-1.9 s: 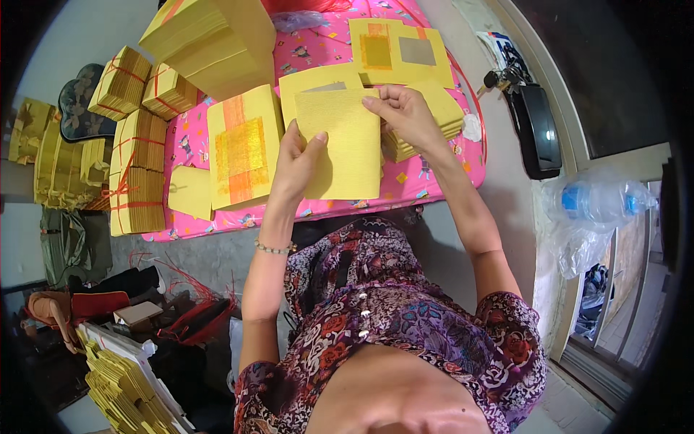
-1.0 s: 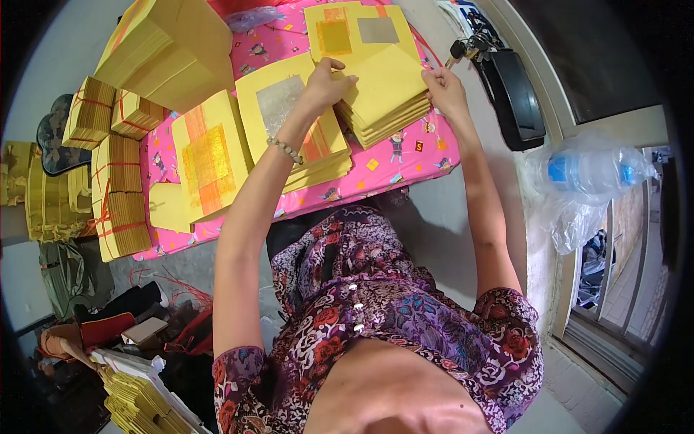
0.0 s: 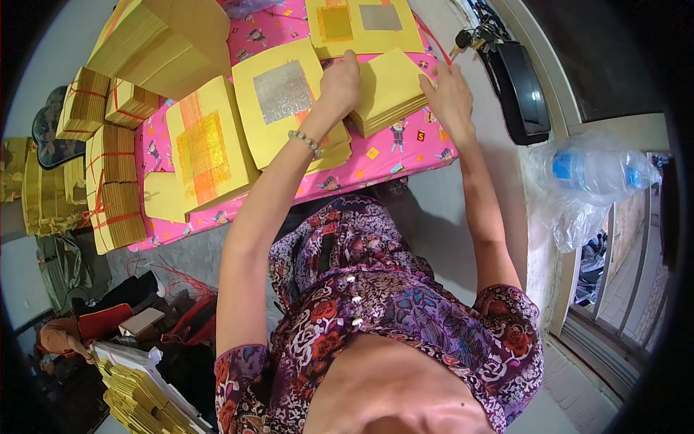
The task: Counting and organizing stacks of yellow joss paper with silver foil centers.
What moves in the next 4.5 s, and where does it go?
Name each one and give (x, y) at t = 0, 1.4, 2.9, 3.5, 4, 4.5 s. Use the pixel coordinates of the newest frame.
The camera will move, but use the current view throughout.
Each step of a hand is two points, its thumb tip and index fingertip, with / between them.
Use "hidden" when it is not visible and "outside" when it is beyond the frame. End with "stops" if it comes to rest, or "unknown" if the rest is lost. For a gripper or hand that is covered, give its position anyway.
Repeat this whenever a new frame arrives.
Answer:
bunch of yellow joss paper with silver foil: (284, 92) (291, 95) (290, 91) (271, 84) (261, 84) (269, 88)
left hand: (356, 79)/(348, 64) (302, 156)/(293, 134) (307, 144)/(295, 126) (223, 131)/(214, 121) (219, 136)/(201, 123) (218, 137)/(203, 123)
right hand: (425, 77)/(439, 72) (346, 140)/(342, 117) (325, 111)/(331, 100) (330, 25)/(316, 19) (318, 44)/(305, 40) (326, 42)/(312, 33)

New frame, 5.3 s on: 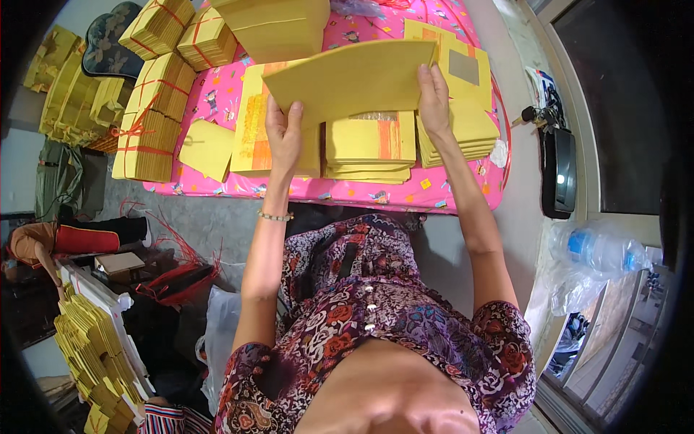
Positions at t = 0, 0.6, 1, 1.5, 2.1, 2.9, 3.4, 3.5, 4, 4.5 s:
bunch of yellow joss paper with silver foil: (352, 82) (391, 114) (387, 101) (375, 100) (371, 102) (382, 106) (376, 109) (375, 110) (373, 109) (378, 93)
left hand: (298, 103)/(292, 85) (373, 109)/(382, 96) (369, 98)/(374, 83) (359, 92)/(351, 77) (358, 100)/(360, 85) (363, 115)/(361, 97) (366, 115)/(363, 98) (365, 116)/(363, 99) (366, 117)/(362, 97) (363, 97)/(362, 86)
right hand: (422, 68)/(410, 63) (395, 89)/(377, 93) (428, 76)/(404, 73) (385, 101)/(384, 86) (377, 108)/(379, 88) (380, 130)/(387, 105) (389, 115)/(377, 79) (389, 115)/(377, 79) (384, 114)/(374, 82) (396, 104)/(407, 69)

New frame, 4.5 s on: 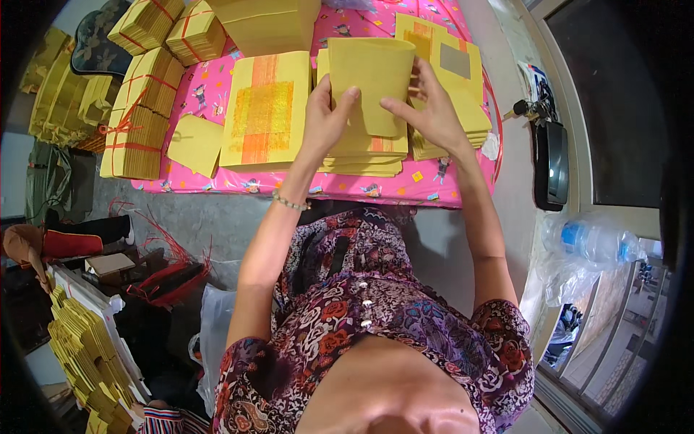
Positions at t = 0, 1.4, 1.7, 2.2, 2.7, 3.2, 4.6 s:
bunch of yellow joss paper with silver foil: (370, 85) (374, 118) (364, 113) (364, 108) (358, 96) (357, 92) (385, 111)
left hand: (354, 88)/(353, 77) (362, 111)/(362, 93) (353, 107)/(355, 94) (348, 99)/(352, 91) (339, 89)/(343, 86) (336, 86)/(342, 83) (347, 115)/(343, 90)
right hand: (388, 95)/(400, 61) (408, 75)/(398, 76) (393, 99)/(387, 107) (387, 104)/(381, 110) (391, 103)/(391, 115) (388, 91)/(393, 105) (418, 121)/(420, 103)

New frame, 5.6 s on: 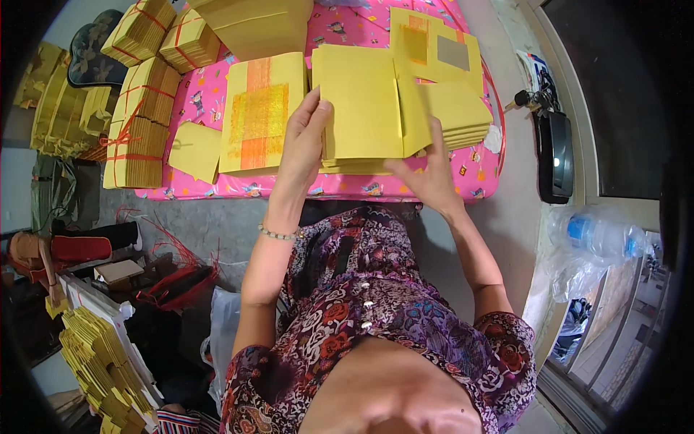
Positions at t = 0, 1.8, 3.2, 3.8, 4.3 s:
bunch of yellow joss paper with silver foil: (367, 103) (365, 98) (330, 118) (343, 117) (355, 114)
left hand: (329, 103)/(334, 86) (257, 114)/(295, 102) (281, 112)/(286, 100) (301, 105)/(281, 89) (324, 105)/(305, 89)
right hand: (388, 159)/(411, 113) (428, 102)/(424, 108) (399, 83)/(392, 84) (390, 93)/(380, 90) (397, 98)/(388, 79)

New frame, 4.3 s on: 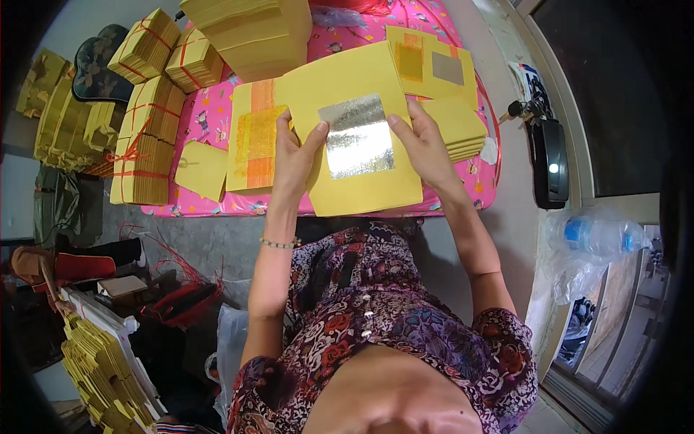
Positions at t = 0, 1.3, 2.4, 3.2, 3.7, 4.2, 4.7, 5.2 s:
bunch of yellow joss paper with silver foil: (354, 132) (344, 100) (348, 119) (387, 134) (364, 116) (364, 112) (365, 116) (372, 111)
left hand: (324, 124)/(306, 110) (271, 115)/(298, 99) (302, 129)/(293, 111) (369, 131)/(360, 104) (350, 123)/(341, 100) (355, 128)/(340, 105) (354, 131)/(341, 108) (359, 125)/(343, 95)
right hand: (393, 116)/(384, 98) (425, 60)/(418, 61) (421, 87)/(402, 72) (381, 107)/(356, 96) (374, 137)/(378, 109) (369, 132)/(374, 106) (385, 127)/(404, 91) (418, 107)/(420, 96)

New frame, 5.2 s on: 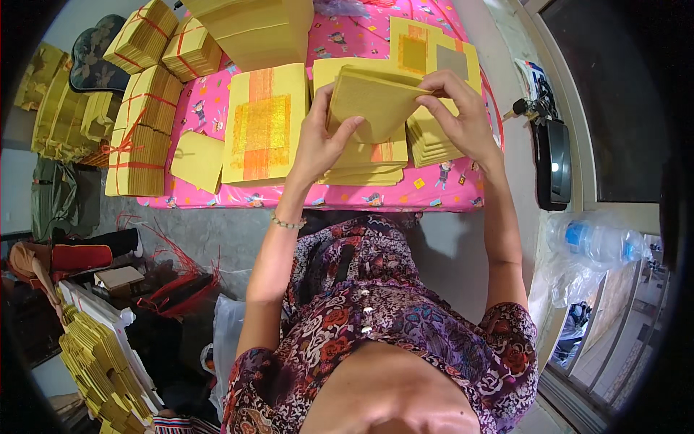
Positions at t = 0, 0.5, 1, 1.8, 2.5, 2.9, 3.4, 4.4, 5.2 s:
bunch of yellow joss paper with silver foil: (374, 104) (386, 85) (388, 81) (383, 94) (355, 98) (324, 90) (320, 108) (327, 109) (345, 93)
left hand: (360, 118)/(344, 86) (358, 146)/(345, 115) (345, 128)/(338, 126) (274, 98)/(321, 93) (296, 125)/(289, 99) (279, 125)/(269, 104) (277, 128)/(255, 107) (278, 123)/(257, 104) (299, 107)/(295, 93)
right hand: (423, 101)/(424, 90) (441, 99)/(436, 97) (440, 106)/(436, 107) (434, 114)/(434, 106) (410, 106)/(412, 93) (402, 115)/(404, 94) (383, 117)/(380, 96) (376, 122)/(374, 111) (376, 80)/(359, 43)

